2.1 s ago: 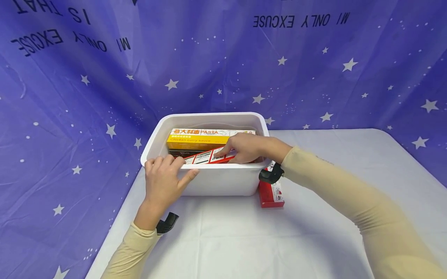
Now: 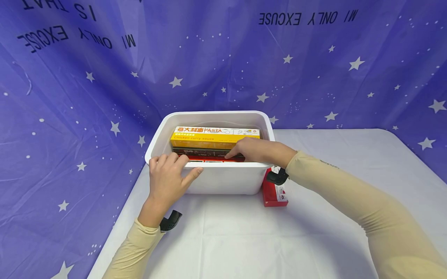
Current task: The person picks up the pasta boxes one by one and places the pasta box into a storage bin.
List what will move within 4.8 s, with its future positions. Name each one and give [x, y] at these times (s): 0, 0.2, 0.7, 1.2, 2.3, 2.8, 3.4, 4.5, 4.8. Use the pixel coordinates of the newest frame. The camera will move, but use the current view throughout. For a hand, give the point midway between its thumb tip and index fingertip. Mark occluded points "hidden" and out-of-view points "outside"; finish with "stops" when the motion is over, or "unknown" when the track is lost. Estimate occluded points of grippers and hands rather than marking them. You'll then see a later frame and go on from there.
red and white pasta box: [275, 191] [275, 191] [275, 191] [275, 191] [275, 191] [278, 180] [287, 170] [291, 167] [296, 164]
right hand: [230, 163] [230, 161] [255, 137] [289, 137] [269, 172] [265, 180] [288, 179] [295, 179] [301, 175]

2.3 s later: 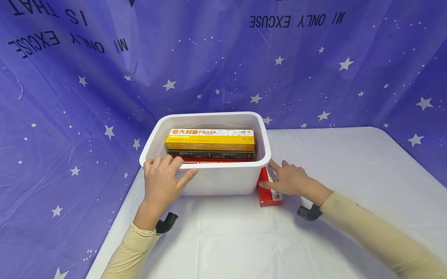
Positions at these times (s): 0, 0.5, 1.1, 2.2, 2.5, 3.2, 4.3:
red and white pasta box: [267, 179] [267, 178] [276, 168] [281, 165] [285, 162] [297, 144] [269, 112]
right hand: [264, 172] [259, 180] [282, 178] [289, 178] [295, 174] [312, 155] [290, 124]

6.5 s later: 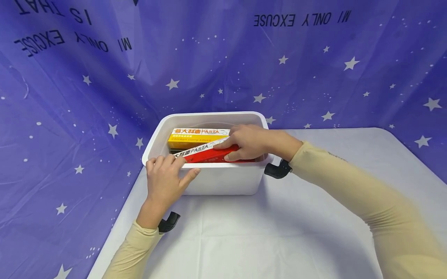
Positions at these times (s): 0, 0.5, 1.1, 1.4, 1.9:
right hand: [219, 155] [224, 158] [226, 162] [227, 162] unknown

